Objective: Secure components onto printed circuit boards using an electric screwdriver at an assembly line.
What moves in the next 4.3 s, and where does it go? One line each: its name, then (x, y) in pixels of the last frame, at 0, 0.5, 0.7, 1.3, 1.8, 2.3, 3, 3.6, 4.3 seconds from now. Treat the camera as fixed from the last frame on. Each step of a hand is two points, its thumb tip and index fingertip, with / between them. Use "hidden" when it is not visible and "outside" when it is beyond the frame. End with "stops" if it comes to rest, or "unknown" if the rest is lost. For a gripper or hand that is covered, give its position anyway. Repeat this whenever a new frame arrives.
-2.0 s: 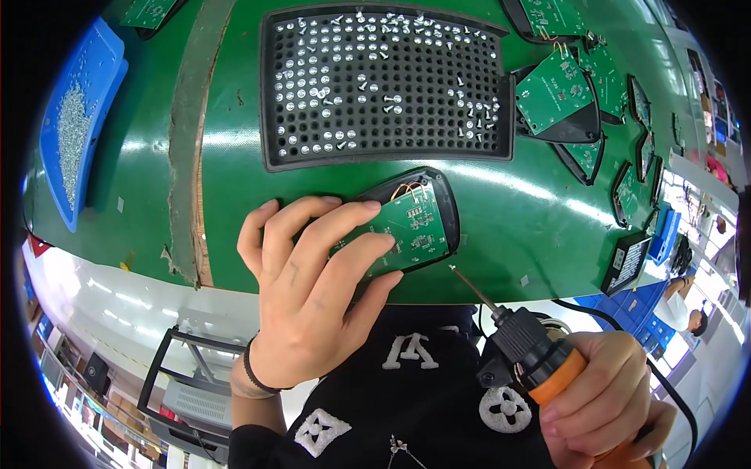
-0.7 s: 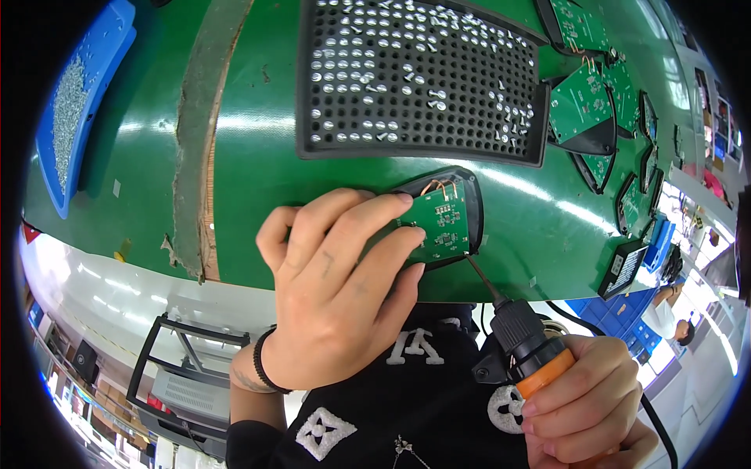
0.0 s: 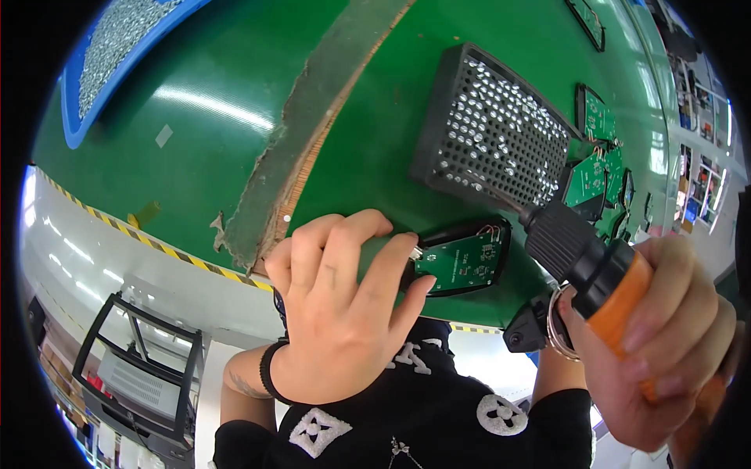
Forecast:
orange electric screwdriver: (622, 299) (606, 286) (608, 286) (531, 374) (528, 370) (539, 376) (674, 389) (711, 336) (692, 270)
green circuit board in black housing: (446, 258) (444, 260) (446, 259) (448, 258) (449, 258) (450, 256) outside outside outside
green circuit board in black housing: (587, 21) (587, 21) (587, 21) (587, 21) (587, 21) (587, 21) (587, 21) hidden (428, 255)
right hand: (656, 422)/(707, 367) (658, 423)/(710, 334) (662, 425)/(710, 334) outside outside/(616, 468) outside (679, 439)/(682, 429) unknown

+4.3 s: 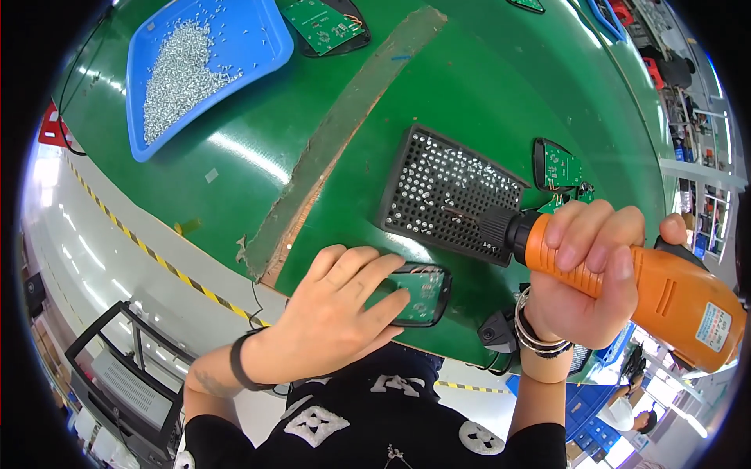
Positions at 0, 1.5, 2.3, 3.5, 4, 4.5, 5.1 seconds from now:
orange electric screwdriver: (610, 270) (510, 385) (496, 377) (582, 250) (471, 366) (467, 364) (436, 348)
green circuit board in black housing: (405, 293) (420, 289) stops
left hand: (388, 334)/(399, 302) (408, 319)/(413, 296) (410, 320)/(410, 300) (384, 304)/(384, 271) (388, 308)/(391, 270) unknown
right hand: (622, 257)/(666, 204) (517, 455)/(601, 441) (501, 449)/(571, 430) (650, 295)/(637, 292) outside/(587, 462) outside/(567, 451) (451, 447)/(543, 428)

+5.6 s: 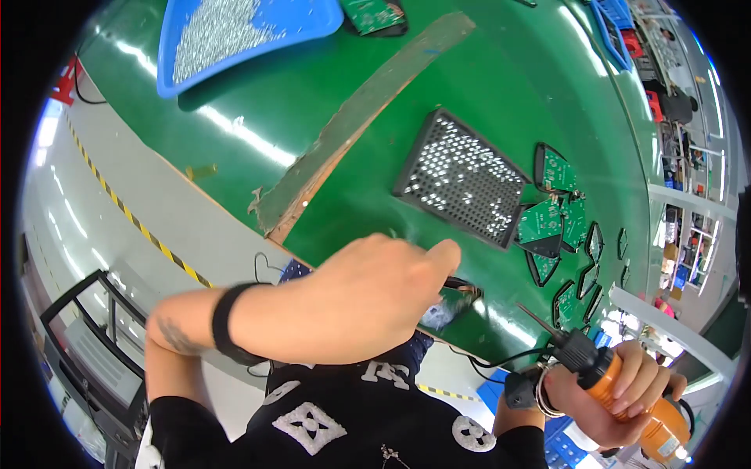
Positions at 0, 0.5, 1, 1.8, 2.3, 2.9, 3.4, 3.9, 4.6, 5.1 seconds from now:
orange electric screwdriver: (616, 387) (598, 358) (597, 361) (628, 243) (635, 186) (627, 220) (592, 190) (584, 183) (578, 383) (541, 393)
green circuit board in black housing: (437, 299) (556, 61) (544, 55) (544, 55) (544, 55) hidden hidden hidden hidden hidden
green circuit board in black housing: (555, 170) (555, 170) (560, 175) (403, 268) (415, 269) (418, 274) (422, 274) (422, 277) stops
left hand: (426, 289)/(444, 252) (559, 66)/(549, 47) (544, 173)/(541, 146) (383, 286)/(352, 240) (387, 310)/(428, 290) (402, 317)/(427, 277) (403, 306)/(422, 289) (403, 312)/(421, 293) (405, 319)/(418, 298) (396, 317)/(409, 299)
right hand: (636, 428)/(671, 398) (617, 369)/(630, 351) (612, 372)/(626, 354) (668, 242)/(669, 234) (671, 180)/(674, 170) (690, 229)/(687, 219) (642, 198)/(654, 164) (637, 193)/(645, 168) (606, 407)/(624, 394) (572, 439)/(620, 413)

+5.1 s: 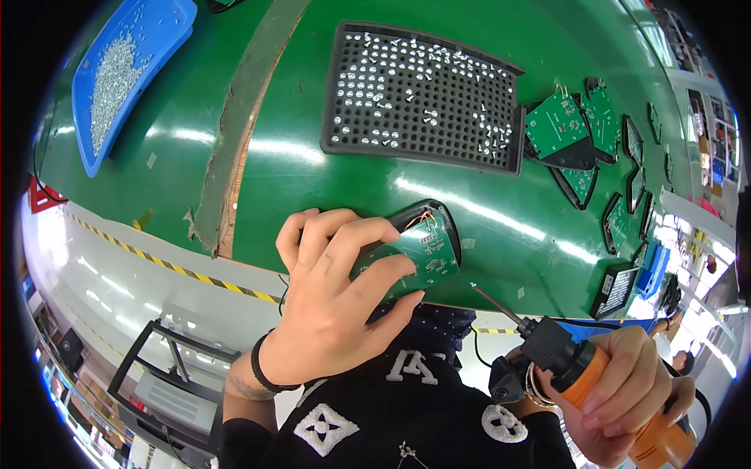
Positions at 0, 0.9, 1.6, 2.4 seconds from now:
orange electric screwdriver: (593, 381) (574, 402) (565, 393) (572, 386)
green circuit board in black housing: (411, 250) (409, 248) (410, 243) (433, 242)
left hand: (398, 296)/(401, 275) (396, 286)/(401, 267) (396, 278)/(399, 260) (413, 281)/(427, 260)
right hand: (625, 451)/(688, 415) outside/(652, 456) (563, 458)/(632, 435) (577, 458)/(649, 440)

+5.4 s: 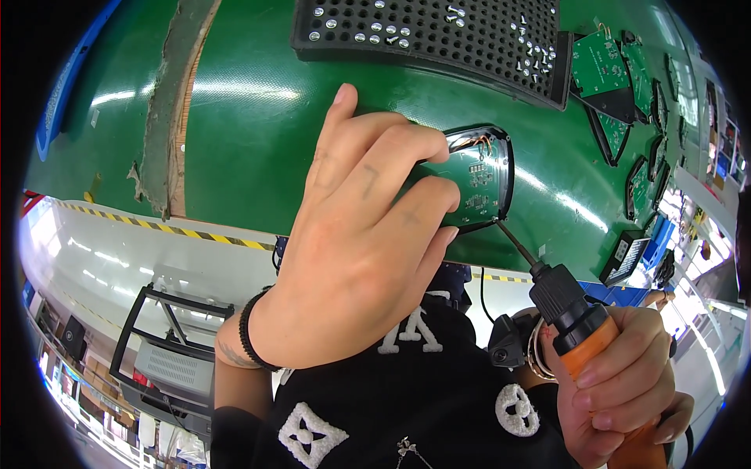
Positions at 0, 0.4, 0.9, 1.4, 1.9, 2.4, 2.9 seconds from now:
orange electric screwdriver: (589, 352) (590, 349) hidden (714, 117) hidden (525, 376) (524, 371)
green circuit board in black housing: (455, 182) (453, 182) (437, 185) (422, 189) stops
left hand: (428, 229)/(442, 210) (427, 230)/(443, 210) (418, 242)/(425, 203) (386, 218)/(367, 178) (387, 218)/(368, 177) (383, 227)/(371, 181) (383, 228)/(371, 179)

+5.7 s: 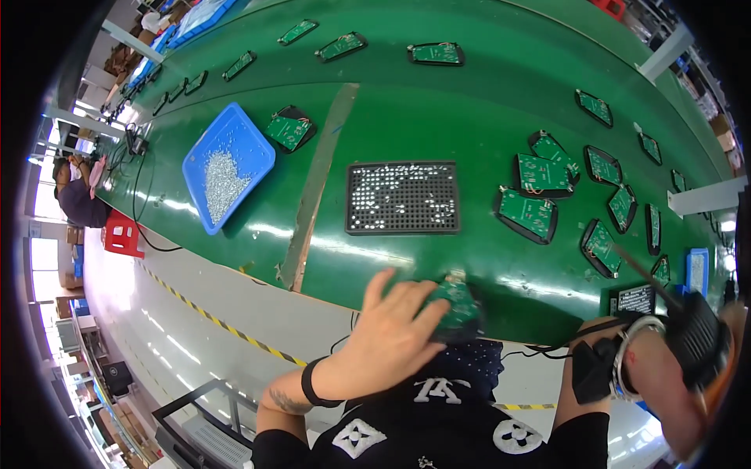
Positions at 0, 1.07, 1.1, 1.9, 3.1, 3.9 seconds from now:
orange electric screwdriver: (702, 352) (404, 134) (404, 135) (545, 398) (477, 359) (586, 281)
green circuit board in black housing: (453, 308) (408, 276) (408, 277) (405, 285) (412, 278) (420, 277)
left hand: (436, 352)/(449, 310) (414, 318)/(413, 285) (413, 318)/(413, 285) (382, 318)/(393, 292) (396, 307)/(402, 283) (423, 288)/(425, 234)

